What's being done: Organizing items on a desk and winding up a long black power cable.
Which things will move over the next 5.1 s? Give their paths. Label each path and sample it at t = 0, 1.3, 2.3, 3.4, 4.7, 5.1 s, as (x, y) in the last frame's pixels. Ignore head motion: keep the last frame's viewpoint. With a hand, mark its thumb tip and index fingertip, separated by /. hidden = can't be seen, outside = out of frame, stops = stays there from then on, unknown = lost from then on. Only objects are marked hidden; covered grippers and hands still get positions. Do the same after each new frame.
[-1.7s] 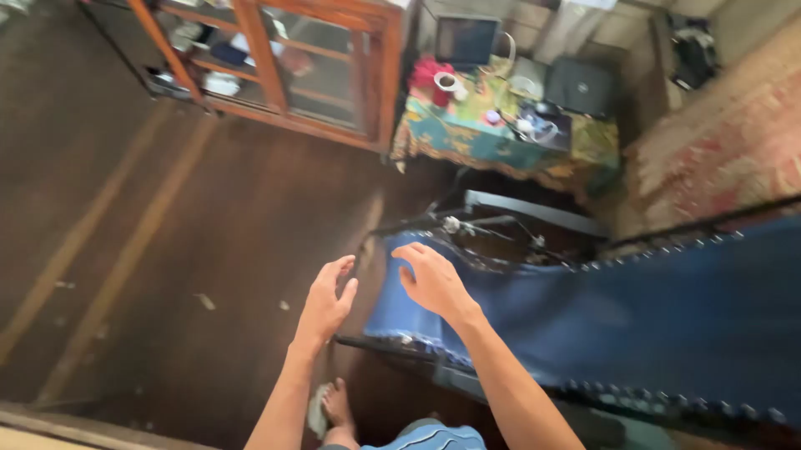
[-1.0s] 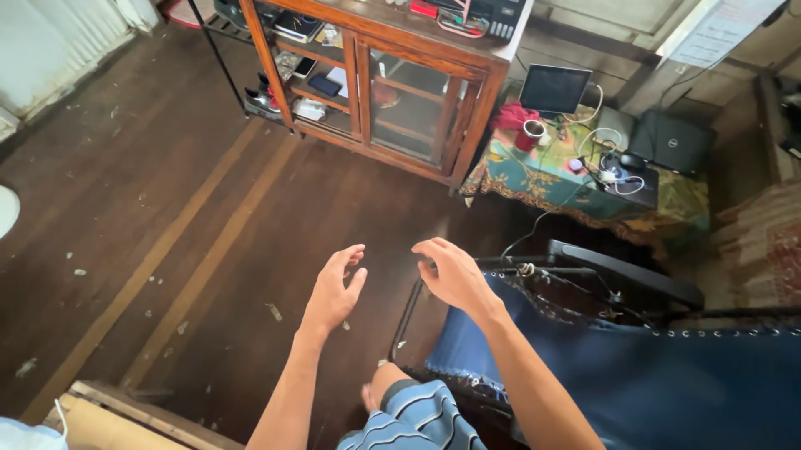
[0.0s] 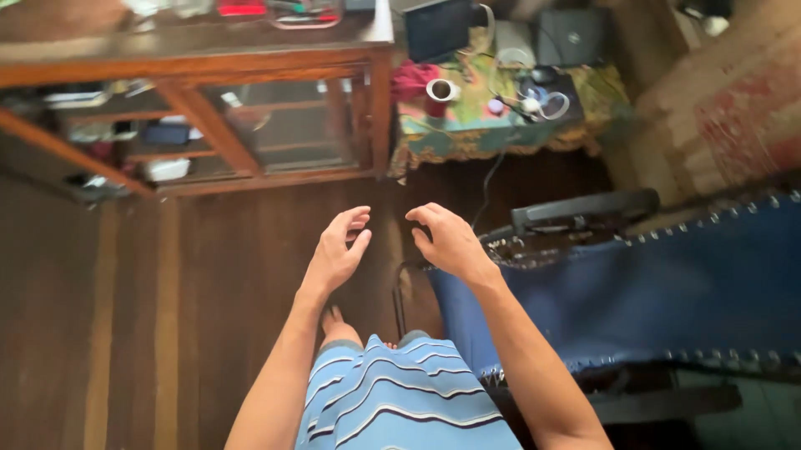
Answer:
red metal mug: (439, 96) (439, 96) (439, 96) (420, 155) (433, 86) (395, 72)
thin white plastic bag: (466, 109) (466, 109) (466, 109) (429, 131) (467, 65) (437, 44)
left hand: (367, 233)/(366, 207) (428, 157)/(442, 144) (424, 125)/(427, 111) (404, 173)/(409, 153) (423, 104)/(423, 72) (380, 97)/(378, 67)
right hand: (415, 232)/(410, 217) (457, 163)/(459, 150) (452, 129)/(444, 119) (438, 147)/(434, 135) (460, 69)/(465, 64) (424, 47)/(431, 42)

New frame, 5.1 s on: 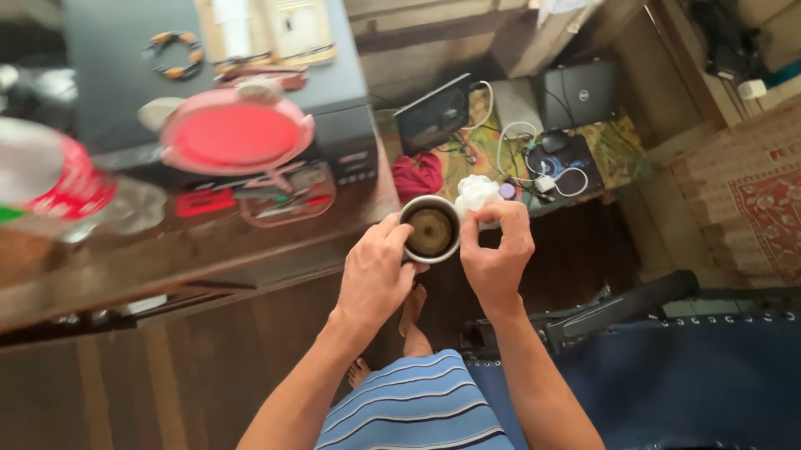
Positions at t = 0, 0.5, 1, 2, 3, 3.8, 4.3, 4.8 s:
red metal mug: (429, 230) (285, 322) (134, 441) outside outside outside stops
thin white plastic bag: (478, 194) (315, 260) (142, 383) outside outside outside outside outside
left hand: (415, 266)/(410, 232) (309, 344)/(287, 327) (201, 436)/(165, 441) outside outside outside outside outside
right hand: (469, 212)/(483, 215) (329, 276)/(336, 274) (179, 380)/(173, 379) outside outside outside outside outside

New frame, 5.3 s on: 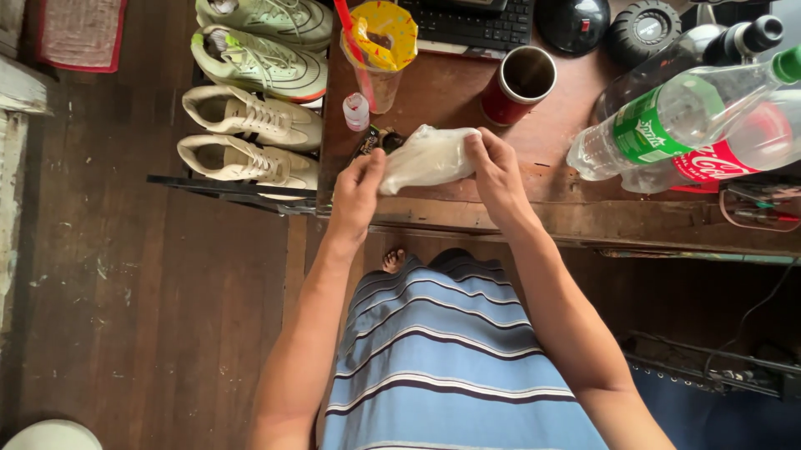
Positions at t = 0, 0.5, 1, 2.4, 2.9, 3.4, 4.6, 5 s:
thin white plastic bag: (428, 159) (434, 163) (401, 164) (378, 161) (374, 186) (391, 171) (361, 175) (370, 177)
dark brown peel scrap: (386, 140) (386, 140) (386, 140) (386, 140) (386, 140) (386, 140) (386, 140) (405, 141)
left hand: (378, 152)/(392, 172) (383, 157)/(394, 154) (345, 156)/(358, 161) (336, 161)/(334, 149) (354, 171)/(357, 165) (360, 179)/(344, 159) (322, 197)/(334, 164) (336, 197)/(348, 157)
right hand: (471, 134)/(454, 147) (465, 130)/(477, 144) (462, 137)/(444, 139) (429, 154)/(415, 156) (411, 170)/(407, 157) (426, 171)/(435, 160) (454, 157)/(445, 132) (428, 157)/(419, 128)

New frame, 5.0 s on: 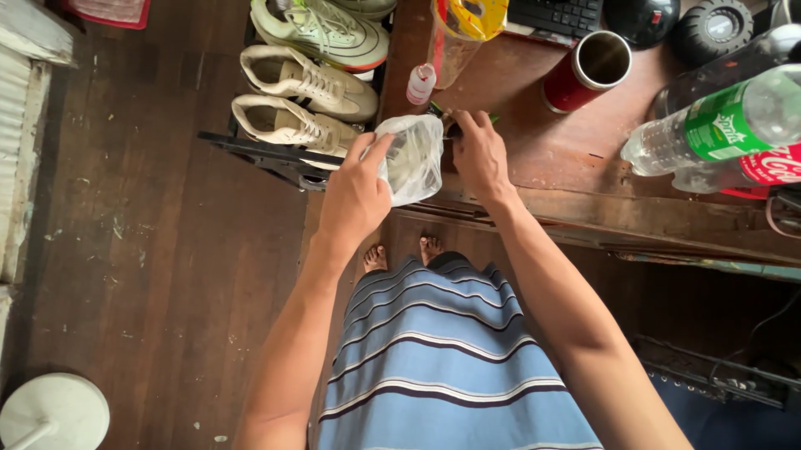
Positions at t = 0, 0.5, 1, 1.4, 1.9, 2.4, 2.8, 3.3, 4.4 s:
thin white plastic bag: (411, 159) (414, 161) (414, 152) (420, 153) (421, 159) (428, 162) (418, 167) (418, 154) (409, 161)
dark brown peel scrap: (448, 122) (483, 140) (417, 150) (422, 147) (427, 155) (440, 162) hidden hidden hidden
green and white wrapper: (472, 120) (472, 120) (472, 120) (472, 120) (478, 115) (501, 136) (501, 203) (412, 152) (382, 172)
left hand: (374, 177)/(389, 136) (380, 182)/(390, 133) (384, 181)/(389, 129) (375, 180)/(388, 129) (379, 183)/(393, 133) (381, 180)/(393, 130) (387, 191)/(403, 133) (385, 183)/(396, 127) (368, 183)/(371, 126)
right hand: (463, 142)/(456, 111) (482, 139)/(479, 119) (450, 159)/(420, 120) (455, 154)/(461, 102) (439, 149)/(442, 134) (524, 120)/(529, 109) (452, 161)/(450, 152) (435, 154)/(422, 137) (447, 131)/(427, 118)

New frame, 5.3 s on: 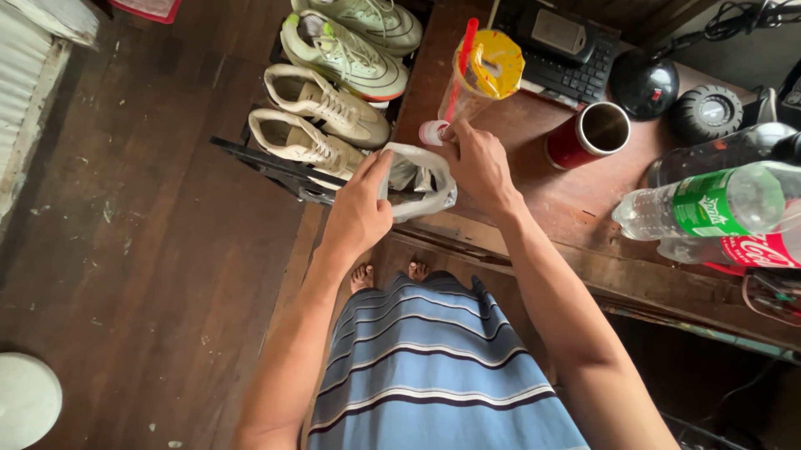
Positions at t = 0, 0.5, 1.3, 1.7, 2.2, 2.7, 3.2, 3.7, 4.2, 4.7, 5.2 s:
thin white plastic bag: (419, 181) (416, 179) (417, 180) (426, 184) (428, 163) (423, 149) (423, 153) (437, 134) (418, 143) (439, 150) (463, 149)
small pink bottle: (434, 132) (415, 168) (403, 185) hidden hidden hidden hidden hidden hidden hidden hidden
plastic cup with yellow lid and red straw: (482, 76) (482, 76) (488, 77) (502, 131) (485, 138) (481, 148) (473, 153) (457, 153) (459, 145) (444, 143) (436, 139)
left hand: (377, 199)/(386, 150) (377, 194)/(384, 143) (379, 191)/(383, 137) (385, 188)/(391, 134) (404, 178)/(420, 117) (397, 166)/(426, 116) (403, 172)/(439, 110) (422, 175)/(444, 108) (430, 151)/(431, 108) (416, 152)/(419, 105) (424, 131)/(420, 112)
right hand: (443, 146)/(450, 135) (439, 172)/(440, 147) (479, 99)/(530, 49) (517, 168)/(551, 84) (478, 181)/(512, 97) (471, 186)/(514, 101) (470, 189)/(493, 106) (458, 187)/(475, 111) (479, 169)/(478, 89) (484, 145)/(482, 138) (504, 116)/(500, 118)

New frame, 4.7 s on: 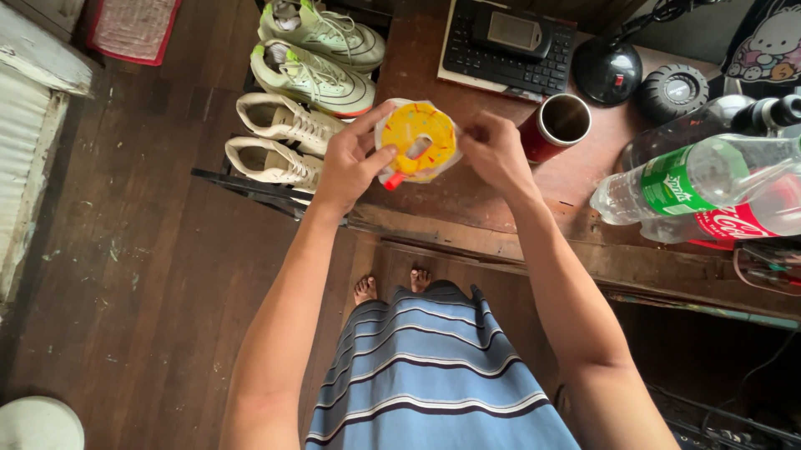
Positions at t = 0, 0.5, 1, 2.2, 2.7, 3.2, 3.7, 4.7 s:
thin white plastic bag: (419, 148) (440, 143) (444, 150) (440, 142) (438, 140) (430, 142) (433, 131) (507, 164)
plastic cup with yellow lid and red straw: (418, 139) (408, 134) (405, 133) (410, 141) (415, 146) (408, 140) (418, 134) (483, 168)
left hand: (394, 151)/(393, 105) (398, 129)/(394, 111) (390, 148)/(379, 120) (388, 125)/(376, 118) (393, 134)/(381, 128) (376, 130)/(376, 125) (373, 135)/(371, 114) (522, 252)/(542, 239)
right hand: (464, 139)/(462, 132) (478, 107)/(475, 110) (476, 109)/(473, 107) (468, 104)/(461, 99) (440, 116)/(439, 108) (434, 121)/(437, 110) (450, 130)/(457, 122) (540, 258)/(553, 249)

